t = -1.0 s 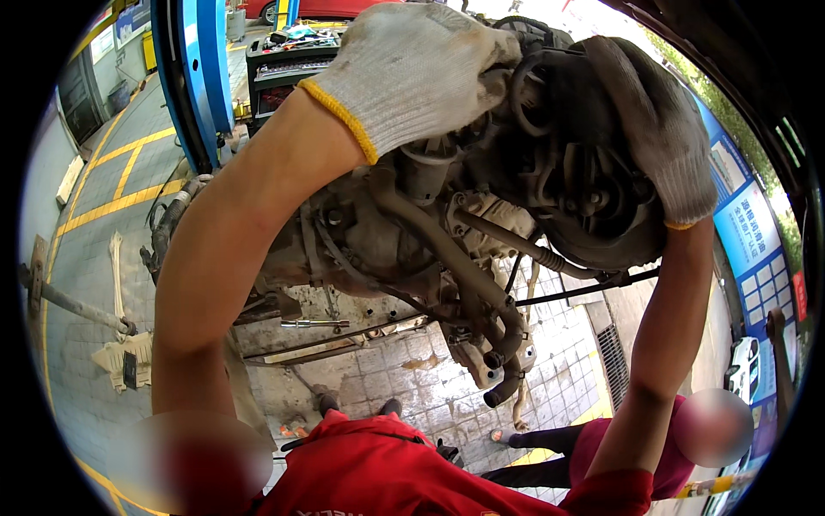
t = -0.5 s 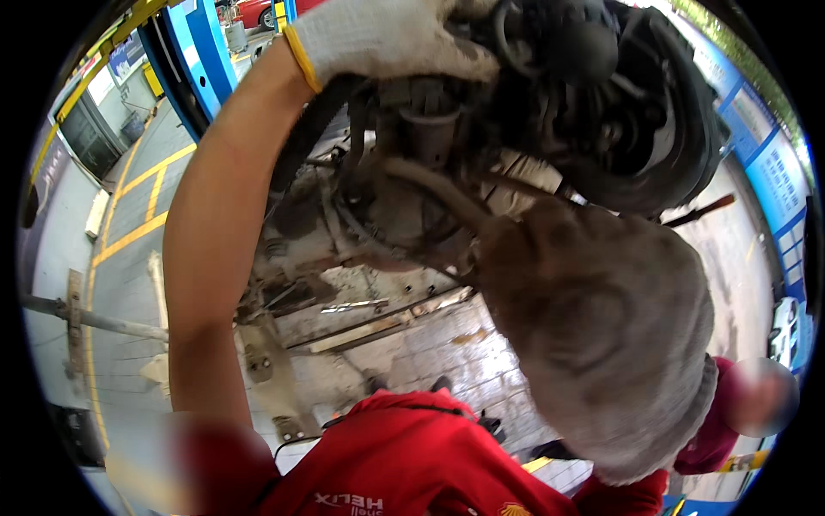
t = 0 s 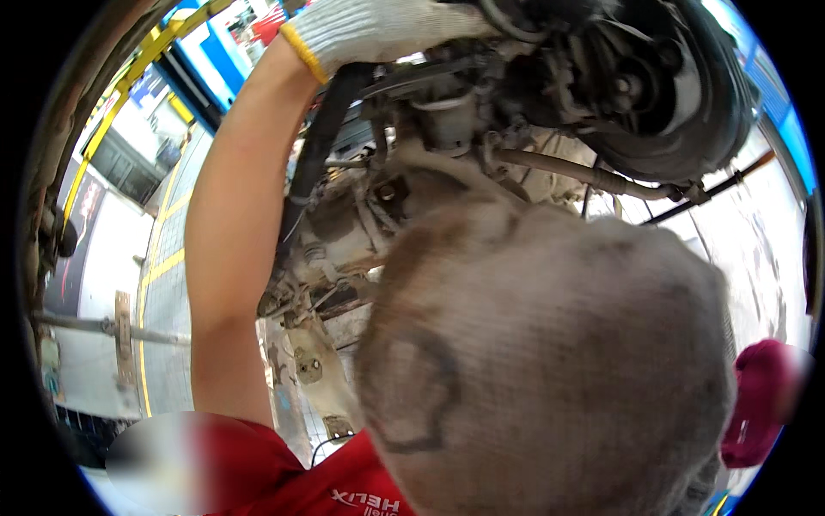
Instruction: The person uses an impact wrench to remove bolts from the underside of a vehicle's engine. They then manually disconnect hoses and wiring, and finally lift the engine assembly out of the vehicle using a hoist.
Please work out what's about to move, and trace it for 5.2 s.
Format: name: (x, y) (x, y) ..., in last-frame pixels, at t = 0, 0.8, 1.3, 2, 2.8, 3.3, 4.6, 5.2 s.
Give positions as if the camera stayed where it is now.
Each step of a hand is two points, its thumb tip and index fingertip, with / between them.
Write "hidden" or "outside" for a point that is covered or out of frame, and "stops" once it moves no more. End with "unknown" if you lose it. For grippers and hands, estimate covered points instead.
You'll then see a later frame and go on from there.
left hand: (496, 29)/(479, 4) (485, 31)/(492, 11) (465, 29)/(485, 10) outside outside outside (423, 20)/(409, 2) (437, 41)/(415, 26)
right hand: (444, 294)/(446, 257) (434, 93)/(456, 66) (432, 112)/(447, 80) (447, 87)/(444, 70) (434, 96)/(448, 69) (442, 84)/(472, 56) (436, 50)/(457, 28) (483, 40)/(466, 14)

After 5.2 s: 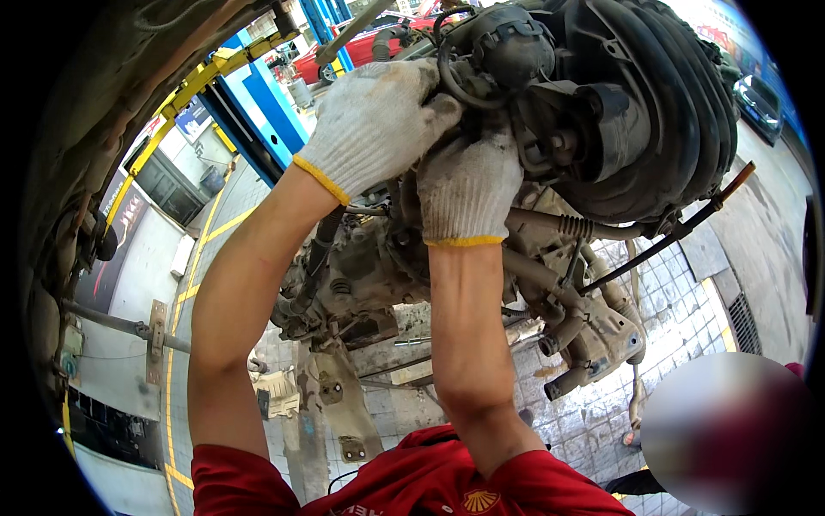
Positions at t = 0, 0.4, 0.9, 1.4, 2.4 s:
left hand: (445, 103)/(429, 88) (454, 114)/(442, 94) (440, 93)/(421, 77) (454, 113)/(438, 92) (336, 238)/(318, 218)
right hand: (485, 99)/(473, 73) (500, 101)/(478, 66) (506, 107)/(486, 76) (495, 99)/(476, 65) (474, 272)/(499, 221)

